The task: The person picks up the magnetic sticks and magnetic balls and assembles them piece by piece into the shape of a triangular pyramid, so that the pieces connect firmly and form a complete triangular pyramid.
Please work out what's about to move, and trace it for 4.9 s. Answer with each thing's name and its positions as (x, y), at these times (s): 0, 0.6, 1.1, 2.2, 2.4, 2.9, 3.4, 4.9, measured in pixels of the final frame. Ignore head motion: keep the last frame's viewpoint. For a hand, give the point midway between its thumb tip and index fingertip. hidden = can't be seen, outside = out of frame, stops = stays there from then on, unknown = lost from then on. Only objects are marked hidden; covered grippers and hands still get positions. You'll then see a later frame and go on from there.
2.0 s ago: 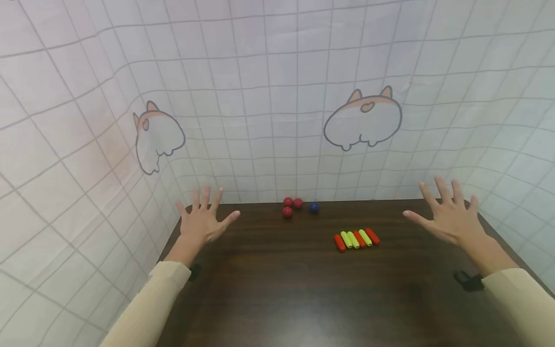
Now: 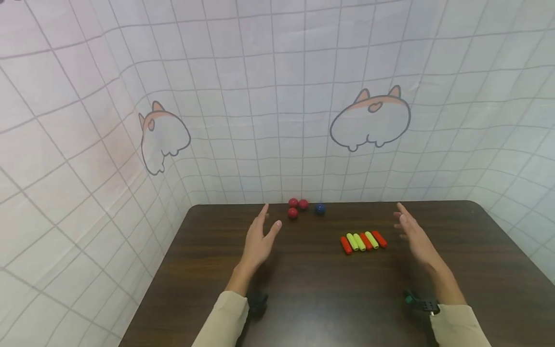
red magnetic ball: (292, 213) (292, 213) (292, 213) (293, 214) (293, 215) (294, 215) (296, 216) (308, 242)
red magnetic stick: (379, 239) (379, 239) (379, 239) (381, 237) (382, 238) (389, 235) (385, 230) (329, 247)
left hand: (273, 210) (279, 211) (286, 213) (295, 211) (294, 212) (296, 212) (297, 214) (310, 240)
right hand: (395, 208) (380, 216) (375, 228) (378, 233) (380, 233) (384, 232) (380, 228) (327, 244)

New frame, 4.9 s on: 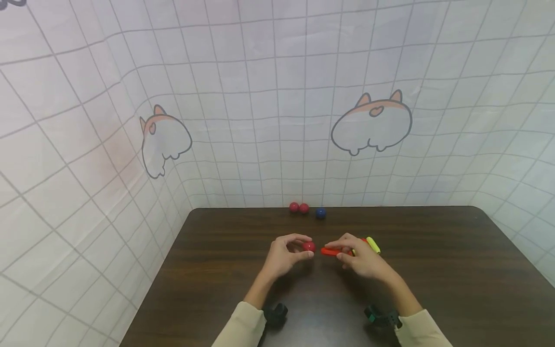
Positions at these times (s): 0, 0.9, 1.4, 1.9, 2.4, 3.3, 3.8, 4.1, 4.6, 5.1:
red magnetic ball: (309, 247) (311, 247) (309, 251) (298, 251) (285, 250) stops
red magnetic stick: (330, 252) (327, 248) (326, 251) (312, 251) (300, 249) stops
blue magnetic ball: (321, 213) (321, 213) (321, 213) (321, 213) (321, 213) (321, 213) (321, 213) (321, 214) (326, 222) (328, 228)
left hand: (311, 244) (312, 245) (311, 249) (301, 248) (289, 247) stops
right hand: (329, 248) (328, 246) (328, 247) (331, 245) (340, 240) (328, 213) (319, 212) (317, 213) (321, 222) (322, 227)

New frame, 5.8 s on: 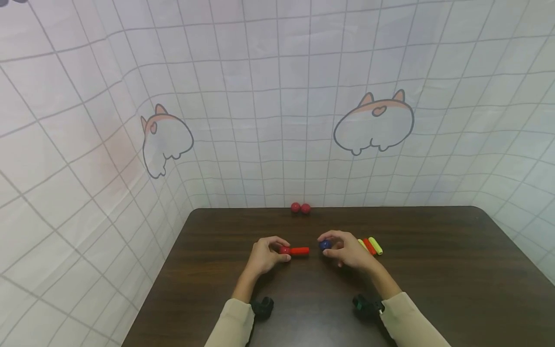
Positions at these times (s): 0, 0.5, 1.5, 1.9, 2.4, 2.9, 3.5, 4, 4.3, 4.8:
red magnetic ball: (284, 251) (285, 251) (286, 251) (287, 253) (289, 258) (289, 263) (290, 269) stops
blue magnetic ball: (325, 246) (319, 249) (316, 250) (317, 251) (317, 249) (314, 248) (310, 248) (306, 246) (300, 244) (300, 243)
right hand: (319, 244) (312, 246) (311, 247) (312, 248) (315, 246) (314, 245) (320, 238) (349, 221) (367, 216) (374, 233)

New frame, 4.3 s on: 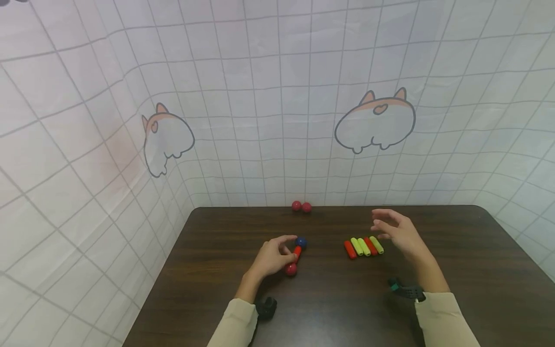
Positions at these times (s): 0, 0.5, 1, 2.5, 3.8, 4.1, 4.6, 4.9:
red magnetic ball: (291, 270) (292, 269) (292, 269) (292, 268) (292, 269) (293, 270) (297, 272) (302, 278)
yellow magnetic stick: (376, 245) (376, 245) (376, 243) (361, 236) (311, 248) stops
right hand: (368, 215) (375, 232) (370, 239) (355, 232) (309, 245) (309, 247) stops

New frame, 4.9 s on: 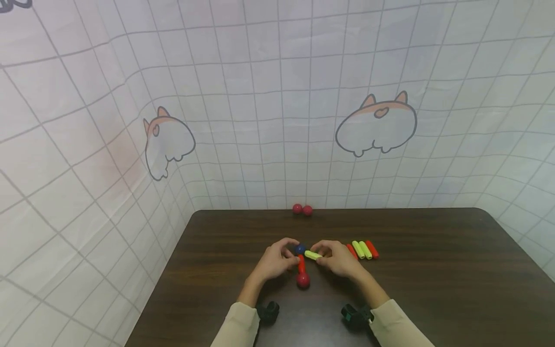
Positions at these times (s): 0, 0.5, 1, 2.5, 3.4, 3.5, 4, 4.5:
blue magnetic ball: (300, 250) (299, 254) (299, 255) (291, 252) (284, 249) stops
yellow magnetic stick: (313, 255) (313, 258) (312, 258) (304, 251) (298, 248) stops
left hand: (298, 249) (297, 249) (299, 251) (293, 248) (287, 245) stops
right hand: (312, 252) (313, 254) (313, 254) (362, 222) (334, 212) (328, 210) (310, 210) (305, 209)

